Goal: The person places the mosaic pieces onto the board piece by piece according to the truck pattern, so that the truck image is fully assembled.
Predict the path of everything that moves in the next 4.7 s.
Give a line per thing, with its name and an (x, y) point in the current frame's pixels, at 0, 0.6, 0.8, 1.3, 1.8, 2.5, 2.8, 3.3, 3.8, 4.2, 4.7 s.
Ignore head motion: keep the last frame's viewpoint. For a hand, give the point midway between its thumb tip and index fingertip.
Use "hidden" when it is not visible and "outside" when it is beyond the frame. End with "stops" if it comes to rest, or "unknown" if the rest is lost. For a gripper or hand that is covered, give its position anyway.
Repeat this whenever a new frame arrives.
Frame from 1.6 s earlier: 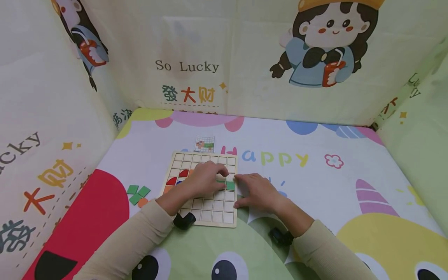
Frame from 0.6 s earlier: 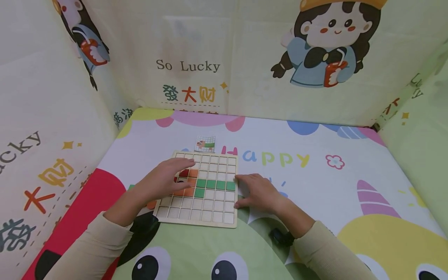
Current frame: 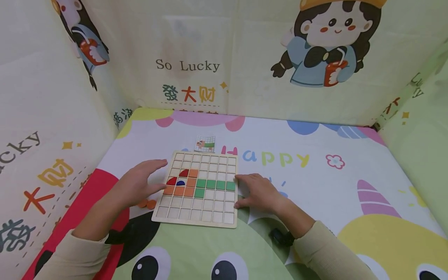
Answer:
green square tile: (144, 190) (144, 190) (144, 190) (144, 190) (146, 189) (148, 187) (149, 186) (155, 179) (186, 178) (206, 181) (219, 187)
left hand: (163, 177) (145, 186) (143, 189) (142, 192) (146, 193) (145, 192) (145, 191) (153, 184) (184, 181) (204, 184) (217, 190)

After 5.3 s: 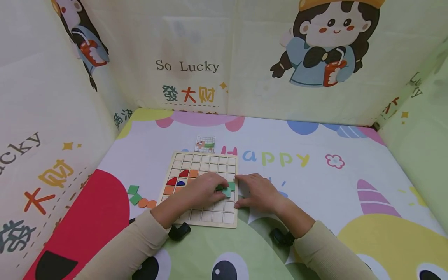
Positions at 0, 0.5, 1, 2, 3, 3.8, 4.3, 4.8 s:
left hand: (227, 194) (230, 196) (231, 197) (229, 196) (182, 181) (140, 180) (125, 189) (128, 192)

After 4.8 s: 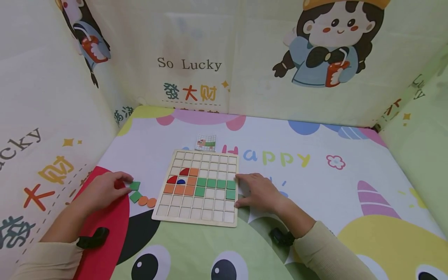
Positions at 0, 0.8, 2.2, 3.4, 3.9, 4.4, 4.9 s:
green square tile: (134, 186) (148, 179) (206, 186) (221, 194) stops
left hand: (128, 190) (142, 182) (201, 189) (220, 196) (218, 192) (203, 182) (186, 181)

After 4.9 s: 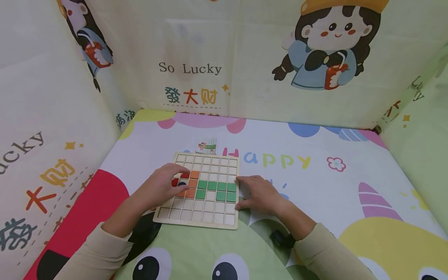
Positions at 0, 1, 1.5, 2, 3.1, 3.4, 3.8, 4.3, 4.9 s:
green square tile: (137, 199) (137, 199) (137, 199) (137, 199) (140, 192) (142, 190) (145, 184) (155, 182) (175, 182)
left hand: (187, 183) (148, 181) (136, 191) (135, 197) (137, 198) (138, 196) (142, 190) (152, 186) (172, 185)

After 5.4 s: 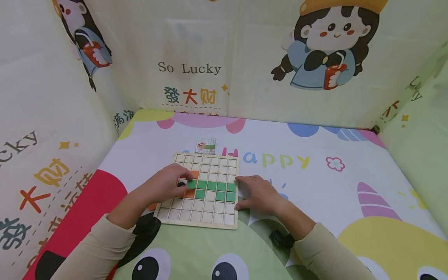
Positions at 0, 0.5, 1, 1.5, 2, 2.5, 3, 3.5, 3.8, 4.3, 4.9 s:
green square tile: (191, 184) (204, 190) (209, 194) stops
left hand: (189, 188) (203, 193) (208, 196) (209, 197) (210, 198) (209, 189) (198, 188) (182, 185) (173, 187) (155, 193) (150, 204)

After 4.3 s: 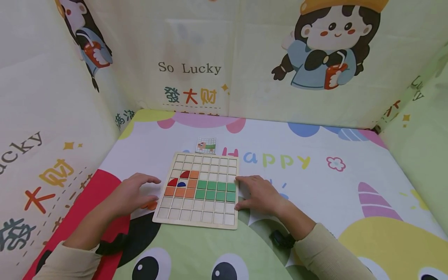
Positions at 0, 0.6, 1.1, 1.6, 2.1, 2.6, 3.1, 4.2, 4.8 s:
orange round piece: (153, 205) (153, 205) (152, 203) (154, 200) (165, 193) (185, 196) (203, 199) (220, 207) (220, 208)
left hand: (156, 193) (152, 203) (150, 205) (152, 205) (163, 198) (185, 200) (204, 202) (222, 211) (220, 211)

